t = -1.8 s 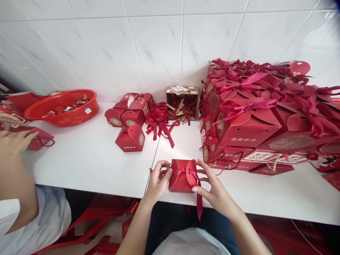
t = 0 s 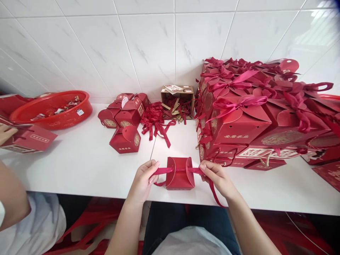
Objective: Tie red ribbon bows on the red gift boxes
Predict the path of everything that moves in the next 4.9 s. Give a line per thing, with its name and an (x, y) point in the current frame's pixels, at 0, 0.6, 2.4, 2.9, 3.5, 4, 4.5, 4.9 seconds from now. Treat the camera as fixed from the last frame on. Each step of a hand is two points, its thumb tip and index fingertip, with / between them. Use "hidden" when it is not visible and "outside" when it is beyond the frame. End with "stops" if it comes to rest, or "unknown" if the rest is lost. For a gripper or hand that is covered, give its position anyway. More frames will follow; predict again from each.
red gift box: (180, 174) (179, 174) (176, 174) (176, 178) (172, 188) (176, 186) (179, 192) (181, 196)
red satin ribbon: (182, 170) (183, 170) (178, 168) (177, 169) (190, 162) (196, 160) (198, 159) (203, 166)
left hand: (160, 162)/(152, 175) (156, 168)/(154, 176) (123, 165)/(125, 162) (125, 148)/(124, 142) (160, 131)/(169, 135) (161, 135)/(172, 138) (168, 138)/(182, 148) (163, 129)/(177, 129)
right hand: (200, 165)/(203, 177) (207, 173)/(208, 178) (226, 168)/(222, 168) (228, 153)/(228, 149) (201, 135)/(194, 136) (210, 129)/(202, 129) (212, 130)/(202, 136) (226, 134)/(218, 135)

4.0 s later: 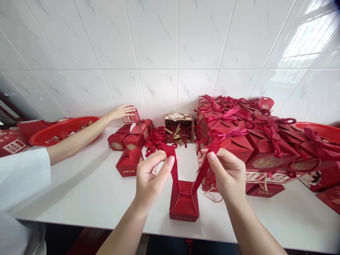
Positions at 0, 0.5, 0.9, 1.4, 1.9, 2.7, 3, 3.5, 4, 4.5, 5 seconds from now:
red gift box: (184, 201) (187, 205) (189, 209) (189, 210) (188, 206) (186, 201) (184, 201) (186, 202) (188, 204) (188, 212) (194, 204)
red satin ribbon: (199, 178) (201, 177) (205, 184) (199, 168) (191, 176) (186, 185) (185, 196) (186, 196) (188, 201) (187, 209) (191, 203)
left hand: (173, 158)/(180, 160) (178, 160)/(188, 168) (175, 154)/(184, 154) (198, 169)/(199, 181) (191, 176)/(193, 180) (151, 187)/(153, 183) (140, 206)/(139, 210) (175, 194)/(175, 189) (174, 195)/(163, 203) (174, 220)/(174, 227) (186, 200)/(191, 189)
right hand: (208, 154)/(202, 154) (209, 155)/(203, 159) (218, 158)/(213, 159) (198, 170)/(194, 173) (198, 175)/(191, 176) (227, 196)/(221, 191) (238, 209)/(238, 204) (196, 200)/(201, 199) (204, 198)/(215, 209) (210, 206)/(214, 216) (197, 205)/(192, 206)

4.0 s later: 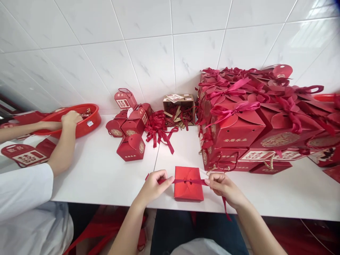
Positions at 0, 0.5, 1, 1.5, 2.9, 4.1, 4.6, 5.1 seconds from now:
red gift box: (188, 183) (188, 191) (194, 184) (196, 182) (190, 189) (252, 205) (277, 178) (279, 185)
red satin ribbon: (188, 181) (187, 187) (190, 184) (195, 187) (192, 182) (258, 199) (289, 175) (290, 182)
left hand: (174, 176)/(163, 184) (173, 200)/(175, 204) (185, 181)/(190, 171) (185, 187)/(198, 172) (176, 181)/(175, 191) (173, 186)/(170, 176) unknown
right hand: (204, 179)/(215, 188) (209, 185)/(214, 193) (196, 185)/(192, 186) (193, 186)/(191, 189) (204, 181)/(205, 184) (259, 222)/(259, 187) (263, 180)/(310, 185) unknown

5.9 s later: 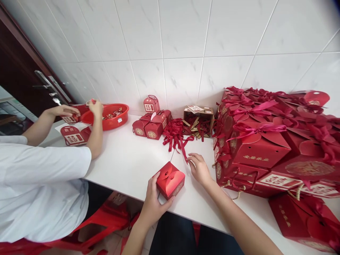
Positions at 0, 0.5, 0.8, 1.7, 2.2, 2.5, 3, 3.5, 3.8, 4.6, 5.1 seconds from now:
red gift box: (170, 180) (175, 181) (179, 179) (182, 179) (184, 183) (185, 183) (189, 191) (189, 193) (189, 193) (192, 191) (196, 190)
red satin ribbon: (185, 152) (254, 192) (201, 182) (188, 188) (182, 173) (207, 177) (183, 180) (181, 181) (182, 182) (189, 182) (197, 186)
left hand: (170, 194)/(159, 172) (166, 187)/(166, 173) (174, 178)/(180, 171) (178, 175)/(182, 172) (177, 174)/(178, 171) (179, 179)/(180, 172) (174, 177)/(173, 170) (176, 180)/(176, 173) (172, 177)/(179, 178) (156, 176)/(154, 179) (187, 176)/(184, 183)
right hand: (189, 159)/(188, 161) (274, 175)/(293, 169) (196, 173)/(202, 175) (188, 174)/(186, 165) (187, 177)/(183, 176) (216, 173)/(210, 174) (189, 180)/(187, 185) (186, 180)/(186, 186) (187, 182)/(185, 185) (213, 188)/(212, 187) (209, 191)/(215, 200)

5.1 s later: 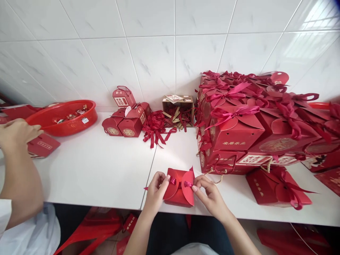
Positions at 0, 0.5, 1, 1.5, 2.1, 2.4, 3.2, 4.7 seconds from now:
red gift box: (180, 188) (182, 187) (183, 187) (183, 187) (181, 188) (181, 189) (173, 197) (177, 204)
red satin ribbon: (181, 183) (186, 184) (183, 183) (182, 181) (180, 184) (179, 184) (173, 186) (189, 163)
left hand: (168, 175)/(166, 183) (164, 179)/(156, 192) (154, 194)/(157, 198) (158, 182)/(158, 179) (132, 180)/(136, 180) (129, 180)/(131, 175) (124, 166)/(124, 163) (183, 167)/(185, 174)
right hand: (193, 186)/(200, 193) (209, 179)/(213, 181) (214, 185)/(215, 196) (209, 185)/(206, 190) (212, 190)/(209, 190) (210, 191)/(208, 191) (210, 169)/(209, 162) (184, 168)/(178, 169)

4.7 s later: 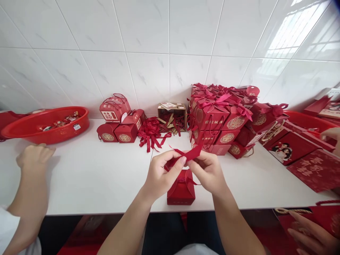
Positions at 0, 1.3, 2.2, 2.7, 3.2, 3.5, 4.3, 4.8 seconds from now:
red gift box: (181, 188) (181, 186) (184, 185) (191, 189) (193, 184) (194, 188) (192, 190) (189, 188)
red satin ribbon: (188, 156) (182, 181) (183, 181) (189, 182) (193, 180) (196, 183) (189, 186) (190, 182)
left hand: (184, 159)/(186, 165) (130, 188)/(131, 187) (167, 177)/(166, 186) (180, 191)/(183, 192) (185, 189)/(195, 177) (188, 187)/(199, 185) (182, 186)/(181, 190) (174, 179)/(174, 182)
right hand: (185, 159)/(180, 161) (228, 176)/(224, 177) (194, 176)/(202, 178) (203, 175)/(200, 179) (192, 184)/(190, 187) (198, 189)/(200, 189) (203, 181)/(205, 183) (208, 183)/(213, 190)

